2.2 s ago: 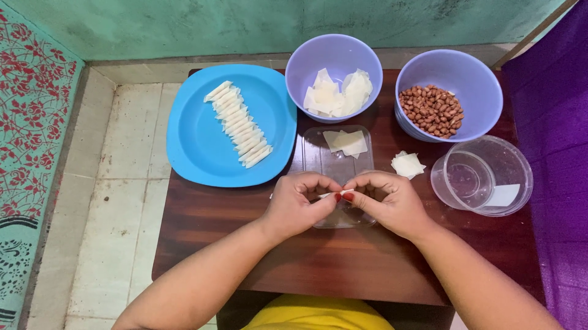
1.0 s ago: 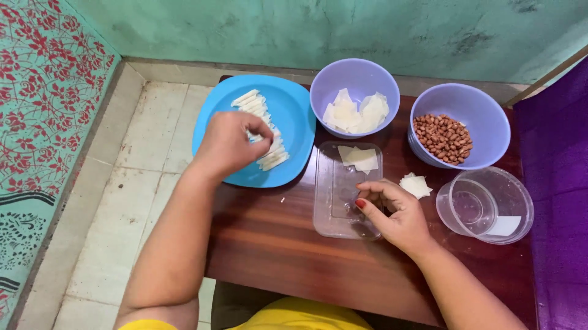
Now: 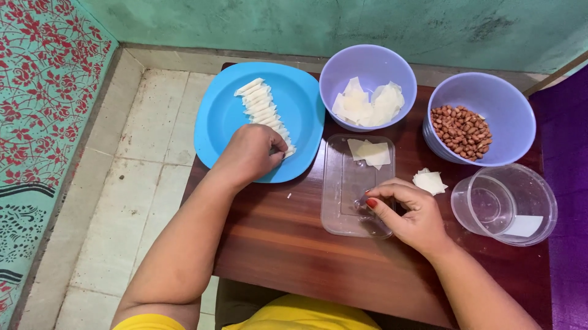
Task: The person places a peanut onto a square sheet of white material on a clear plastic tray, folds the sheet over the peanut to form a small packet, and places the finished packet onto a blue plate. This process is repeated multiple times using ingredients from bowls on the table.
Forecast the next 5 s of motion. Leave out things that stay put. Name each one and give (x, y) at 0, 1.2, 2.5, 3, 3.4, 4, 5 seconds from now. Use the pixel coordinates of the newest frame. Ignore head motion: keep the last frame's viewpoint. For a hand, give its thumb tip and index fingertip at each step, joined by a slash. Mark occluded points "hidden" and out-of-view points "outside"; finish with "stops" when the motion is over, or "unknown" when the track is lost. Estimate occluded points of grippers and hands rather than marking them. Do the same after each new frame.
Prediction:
white square wrapper sheet: hidden hidden hidden (365, 197) (360, 186) stops
left hand: (278, 157)/(282, 154) (276, 146)/(281, 144) (367, 87)/(368, 87) (356, 190)/(357, 185) (354, 212)/(357, 200) (351, 220)/(352, 205) (349, 223)/(351, 209)
right hand: (370, 201)/(369, 199) (371, 202)/(368, 198) (370, 210)/(365, 204) (377, 196)/(384, 168) (380, 202)/(363, 199) (513, 187)/(500, 162) (510, 130)/(484, 124)

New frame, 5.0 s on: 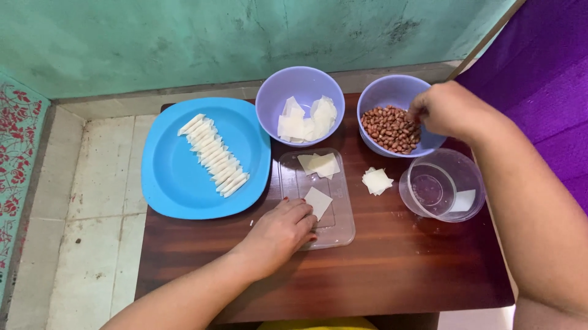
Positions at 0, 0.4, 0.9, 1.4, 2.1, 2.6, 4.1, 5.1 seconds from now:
peanut: hidden hidden (412, 112) (327, 214) (318, 223) hidden hidden hidden
left hand: (315, 237)/(313, 223) (316, 238)/(315, 222) (313, 234)/(314, 222) (321, 227)/(315, 217) (318, 225)/(312, 219) (317, 217)/(315, 217) stops
right hand: (432, 120)/(411, 118) (418, 129)/(404, 127) (436, 119)/(420, 106) (347, 218)/(331, 219) (328, 219)/(308, 206) (330, 220)/(315, 206) (328, 218)/(311, 203) (329, 217)/(311, 204)

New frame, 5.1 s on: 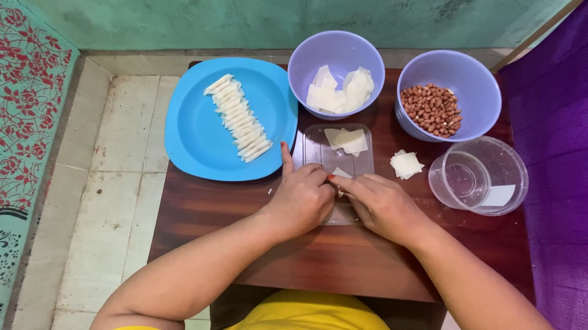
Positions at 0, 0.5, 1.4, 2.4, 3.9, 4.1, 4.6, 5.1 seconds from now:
white square wrapper sheet: (341, 176) (340, 176) (338, 182) (336, 185) (349, 185) stops
right hand: (350, 192)/(333, 176) (353, 191)/(334, 178) (346, 196)/(333, 169) (349, 188)/(334, 167) (365, 187)/(342, 157) (366, 189)/(341, 157) stops

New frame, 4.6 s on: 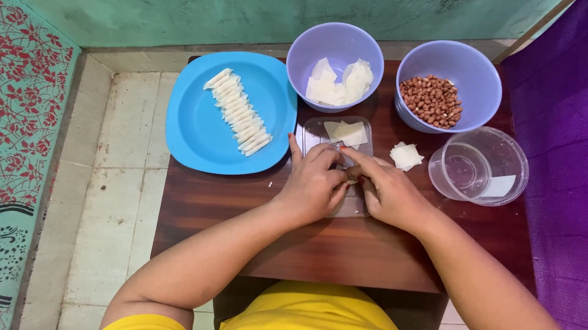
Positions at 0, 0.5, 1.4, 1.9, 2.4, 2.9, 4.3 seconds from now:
right hand: (368, 181)/(344, 150) (370, 183)/(344, 152) (374, 186)/(345, 155) (358, 194)/(357, 190) (356, 189)/(357, 188) (354, 188)/(356, 184) (351, 182)/(352, 180)

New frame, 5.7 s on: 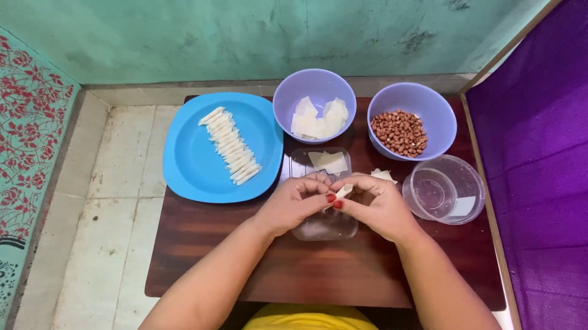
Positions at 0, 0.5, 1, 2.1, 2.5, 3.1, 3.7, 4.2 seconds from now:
left hand: (332, 201)/(331, 207) (332, 198)/(335, 197) (335, 197)/(341, 188) (327, 202)/(331, 194) stops

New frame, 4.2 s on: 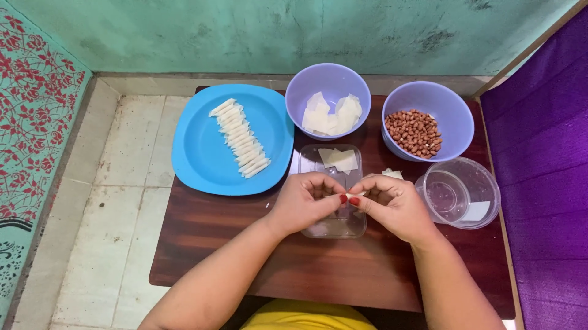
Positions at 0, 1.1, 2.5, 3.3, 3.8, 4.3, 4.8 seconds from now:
white square wrapper sheet: (354, 195) (352, 195) (264, 164) (266, 166) (266, 168) (267, 166) hidden
left hand: (338, 201)/(341, 195) (343, 204)/(345, 191) (261, 169)/(260, 169) (256, 172)/(259, 172) (255, 168)/(258, 170) (256, 165)/(257, 164) (317, 100)/(315, 101)
right hand: (355, 202)/(354, 195) (357, 204)/(355, 196) (354, 196)/(350, 176) (354, 197)/(350, 188) (353, 198)/(348, 192) (355, 201)/(348, 196) (356, 211)/(346, 203)

